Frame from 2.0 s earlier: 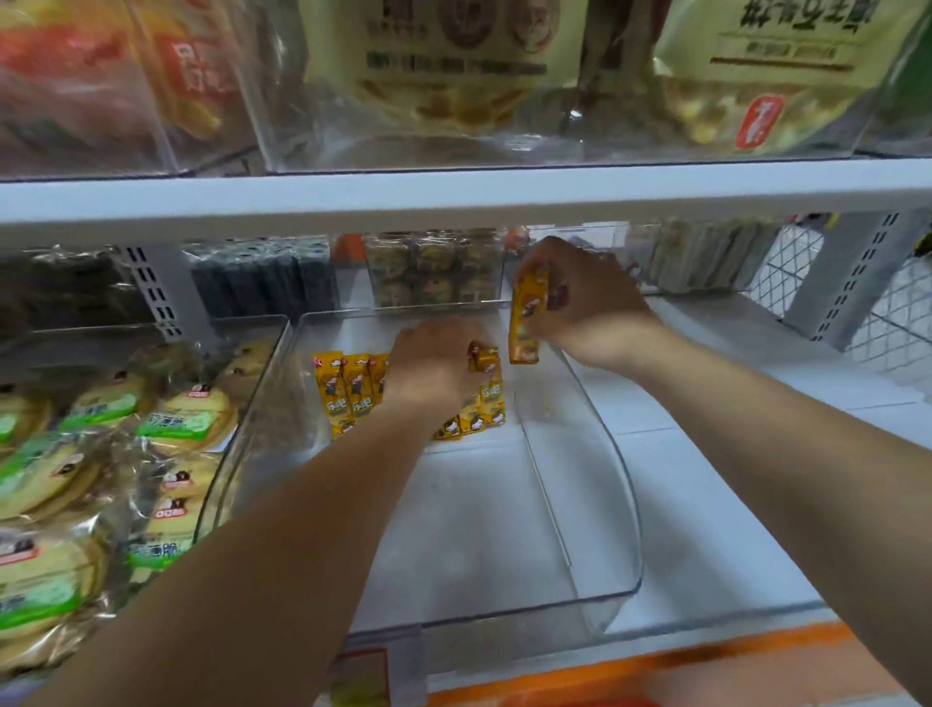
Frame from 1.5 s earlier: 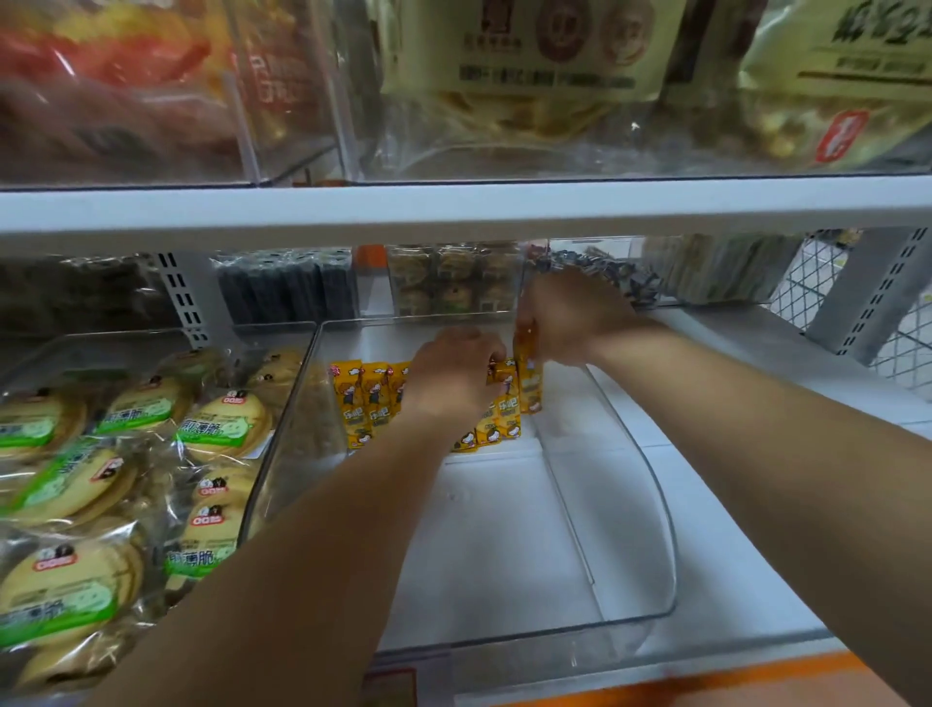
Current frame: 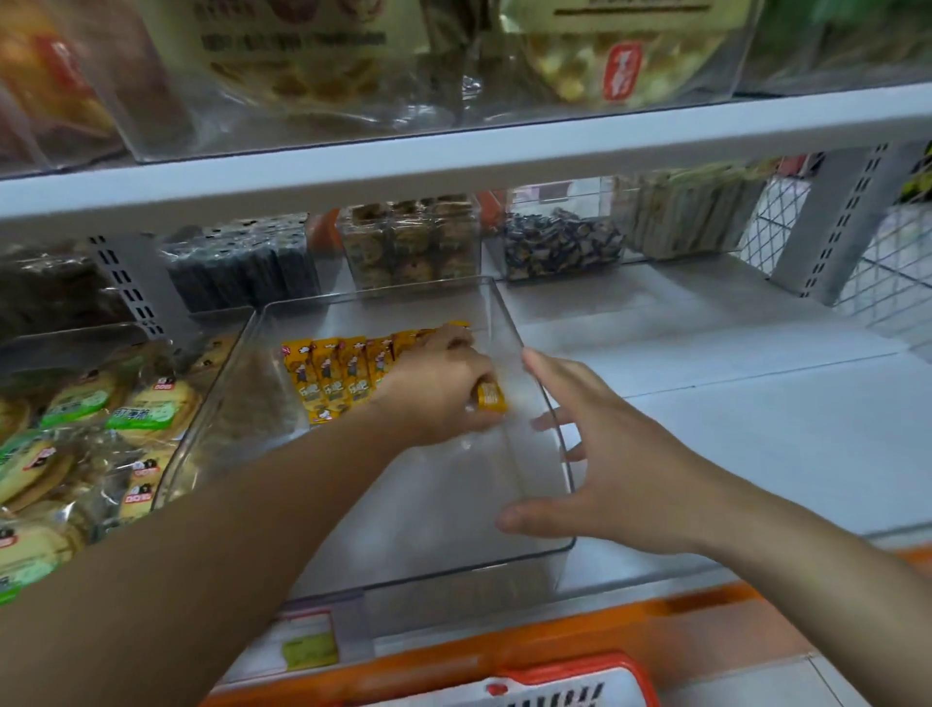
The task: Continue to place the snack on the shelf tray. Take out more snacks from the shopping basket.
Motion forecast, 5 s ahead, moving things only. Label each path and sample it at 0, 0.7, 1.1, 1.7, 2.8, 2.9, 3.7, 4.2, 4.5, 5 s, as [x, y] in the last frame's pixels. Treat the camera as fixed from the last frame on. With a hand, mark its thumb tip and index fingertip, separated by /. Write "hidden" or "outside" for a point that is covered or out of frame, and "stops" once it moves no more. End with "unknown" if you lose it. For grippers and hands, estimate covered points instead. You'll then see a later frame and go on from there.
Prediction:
yellow snack packet: [485, 382] [479, 367] [473, 357] stops
left hand: [505, 415]/[492, 379] [485, 334]/[485, 323] [463, 350]/[466, 316] [459, 426]/[452, 406] outside outside outside outside outside unknown
right hand: [496, 540]/[509, 342] [504, 535]/[512, 347] [506, 540]/[516, 349] [511, 525]/[512, 355] outside outside outside outside outside outside

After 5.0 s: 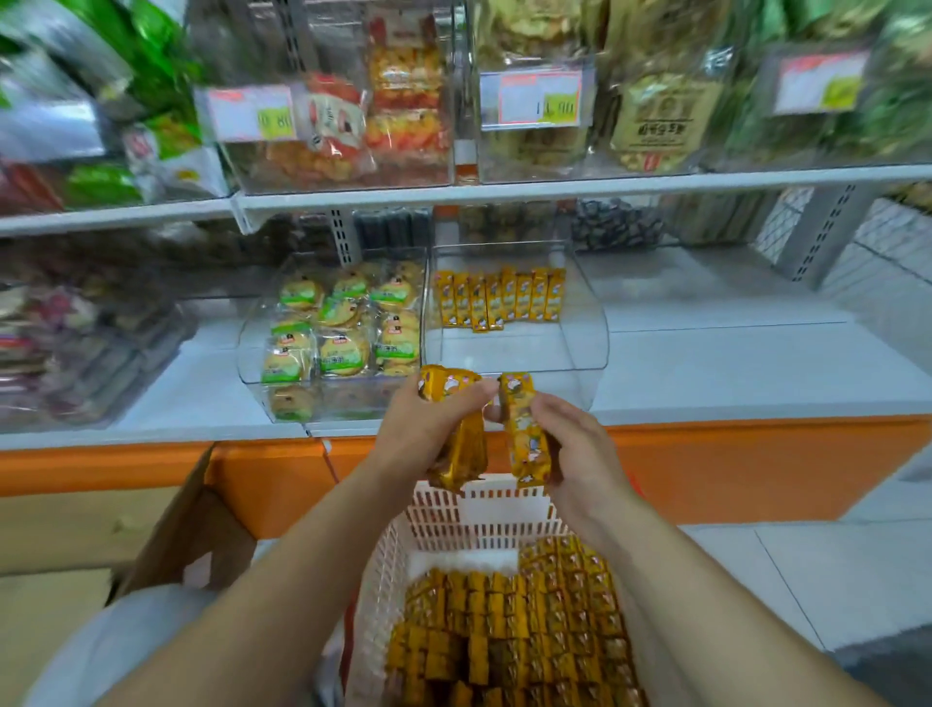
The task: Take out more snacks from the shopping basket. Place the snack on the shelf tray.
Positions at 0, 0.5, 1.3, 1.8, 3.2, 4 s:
bunch of yellow snack packets: [456, 426] [382, 369] [375, 347] [395, 358] [380, 351] [390, 356]
yellow snack packet: [524, 429] [492, 361] [459, 303] [443, 343] stops
yellow snack packet: hidden hidden hidden hidden [480, 323] [461, 304]
left hand: [500, 388]/[481, 394] [423, 343]/[394, 333] [407, 330]/[381, 311] [429, 325]/[399, 325] [402, 328]/[390, 320] [416, 341]/[401, 325]
right hand: [526, 404]/[501, 405] [489, 337]/[479, 326] [451, 313]/[458, 282] [425, 369]/[422, 336] [484, 324]/[493, 304] [465, 299]/[468, 275]

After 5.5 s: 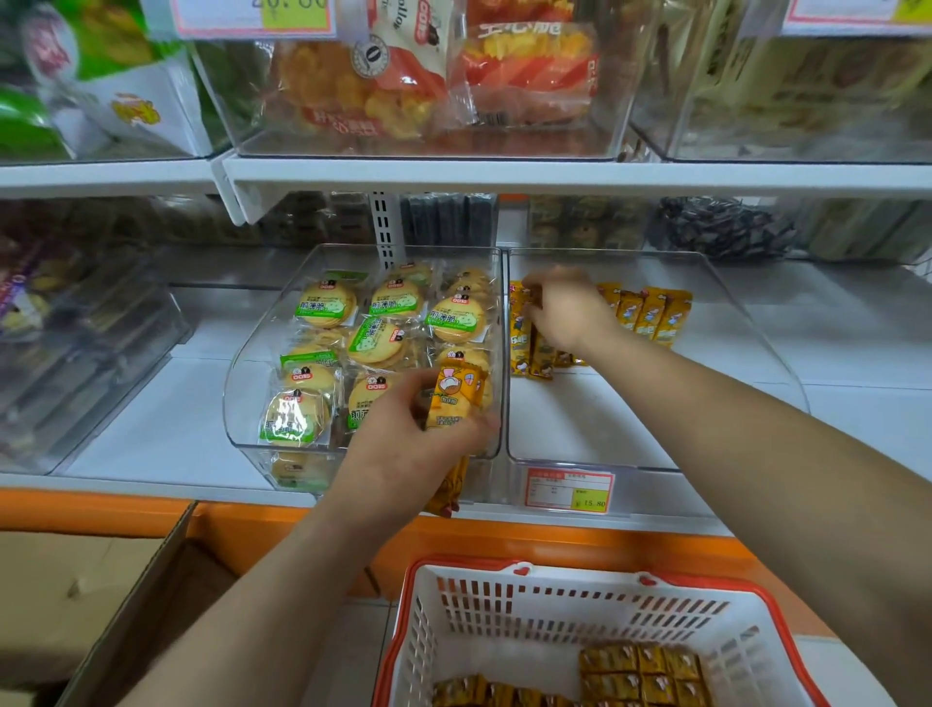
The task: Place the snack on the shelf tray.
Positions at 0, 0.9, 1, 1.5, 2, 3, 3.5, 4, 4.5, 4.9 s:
bunch of yellow snack packets: [454, 430] [537, 450] [529, 445] [513, 445] [483, 425] [495, 436] [600, 476] [618, 445] [603, 336] [587, 345]
yellow snack packet: hidden [606, 449] [602, 454] [621, 354] [564, 346] stops
left hand: [492, 410]/[463, 370] [590, 424]/[586, 415] [584, 409]/[576, 407] [551, 430]/[550, 413] [510, 411]/[511, 387] [528, 406]/[494, 380] [612, 484]/[639, 430] [638, 422]/[595, 386] [541, 433]/[490, 366] [543, 454]/[499, 377]
right hand: [529, 303]/[526, 280] [624, 505]/[605, 449] [628, 501]/[606, 446] [633, 337]/[641, 306] [563, 324]/[574, 296] [565, 359]/[575, 298] [633, 434]/[612, 390] [626, 451]/[635, 360] [602, 345]/[611, 294] [586, 362]/[586, 299]

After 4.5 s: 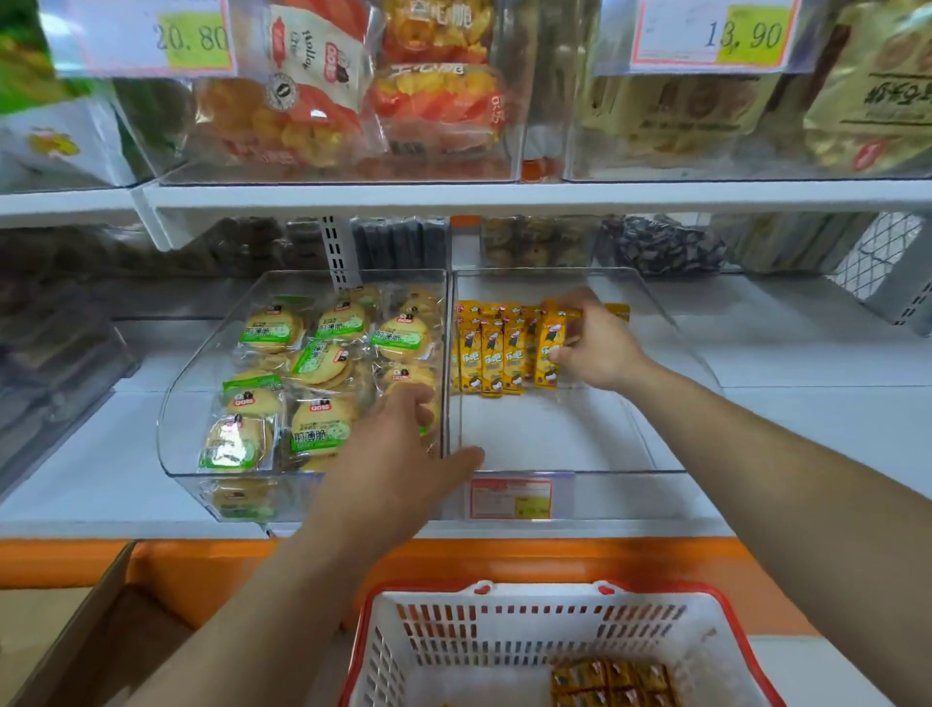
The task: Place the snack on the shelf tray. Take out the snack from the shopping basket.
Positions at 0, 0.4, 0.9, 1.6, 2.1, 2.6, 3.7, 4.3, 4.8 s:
bunch of yellow snack packets: hidden hidden hidden hidden [593, 704] [601, 684] [613, 675] [717, 696] [511, 611]
left hand: [482, 445]/[433, 382] [487, 466]/[444, 393] [485, 462]/[442, 392] [513, 593]/[507, 573] outside/[529, 706] [598, 701]/[571, 660] outside/[598, 633] [801, 691]/[707, 616] [572, 553]/[543, 545]
right hand: [549, 359]/[555, 309] [538, 376]/[534, 315] [538, 371]/[532, 311] [607, 569]/[605, 541] [627, 701]/[621, 675] [624, 706]/[615, 672] [625, 646]/[616, 638] [781, 653]/[712, 582] [823, 596]/[815, 557]

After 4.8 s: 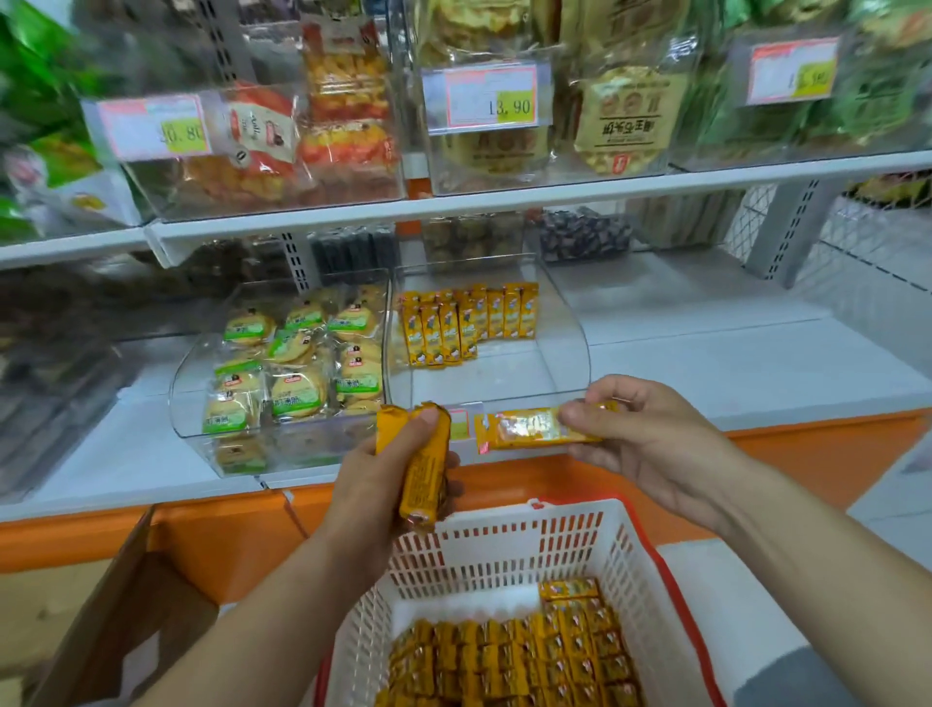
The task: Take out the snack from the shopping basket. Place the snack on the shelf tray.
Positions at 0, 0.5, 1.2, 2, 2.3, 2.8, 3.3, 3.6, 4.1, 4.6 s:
bunch of yellow snack packets: [417, 464] [438, 433] [347, 361] [386, 378] [425, 392] [413, 389] [394, 374] [391, 368] [379, 365] [409, 370]
yellow snack packet: [542, 426] [492, 443] [496, 319] [485, 325] stops
yellow snack packet: hidden hidden hidden hidden hidden [462, 398] [509, 339] [505, 310] [503, 325] [503, 323]
left hand: [441, 416]/[446, 436] [457, 385]/[458, 398] [355, 321]/[365, 339] [397, 336]/[398, 351] [442, 346]/[442, 364] [427, 369]/[426, 360] [407, 353]/[399, 348] [402, 352]/[397, 348] [396, 353]/[387, 351] [421, 355]/[417, 352]
right hand: [573, 418]/[584, 406] [486, 460]/[492, 367] [499, 323]/[496, 293] [475, 340]/[473, 315] [420, 412]/[437, 346] [464, 397]/[448, 360] [509, 317]/[502, 324] [508, 322]/[507, 302] [513, 315]/[507, 292] [488, 335]/[495, 309]

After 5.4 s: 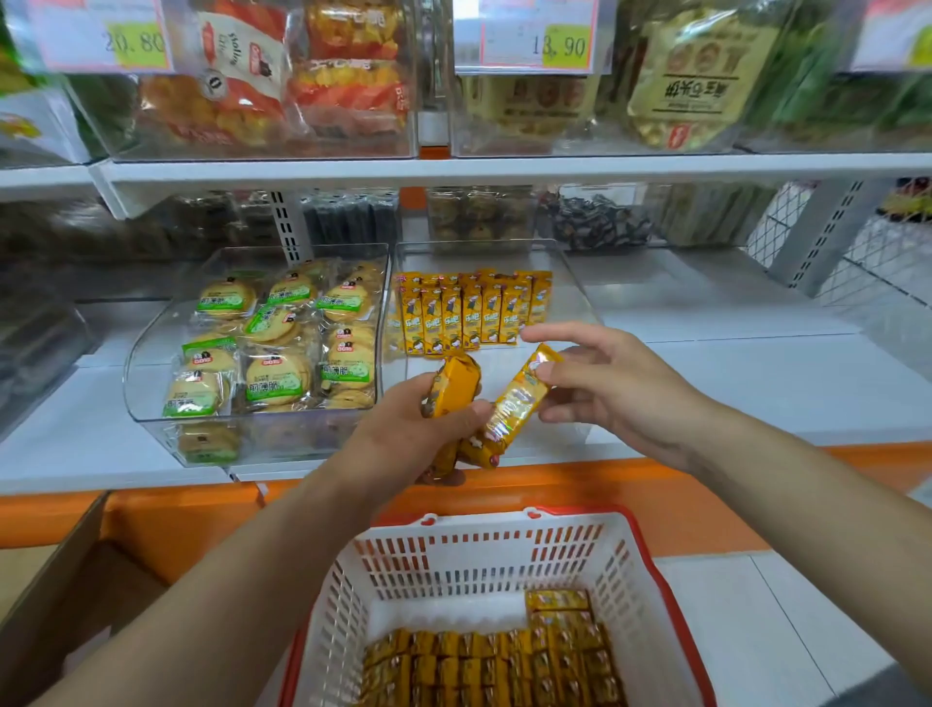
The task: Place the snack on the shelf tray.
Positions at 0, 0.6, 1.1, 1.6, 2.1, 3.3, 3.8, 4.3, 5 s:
bunch of yellow snack packets: [451, 408] [427, 385] [431, 371] [425, 358] [443, 367] [530, 387] [556, 294] [524, 294] [546, 303]
yellow snack packet: [513, 405] [496, 427] [528, 326] [530, 307] [539, 302] [539, 302] [539, 302] [539, 302] hidden
left hand: [494, 398]/[488, 390] [478, 377]/[464, 371] [449, 367]/[451, 366] [443, 357]/[445, 354] [451, 356]/[441, 341] [524, 369]/[521, 336] [513, 300]/[505, 270] [499, 299]/[499, 279] [525, 315]/[532, 266]
right hand: [533, 373]/[519, 346] [474, 417]/[484, 388] [528, 335]/[526, 293] [532, 305]/[521, 283] [539, 292]/[538, 271] [533, 374]/[523, 318] [561, 299]/[565, 266] [528, 293]/[521, 262] [554, 317]/[560, 279]

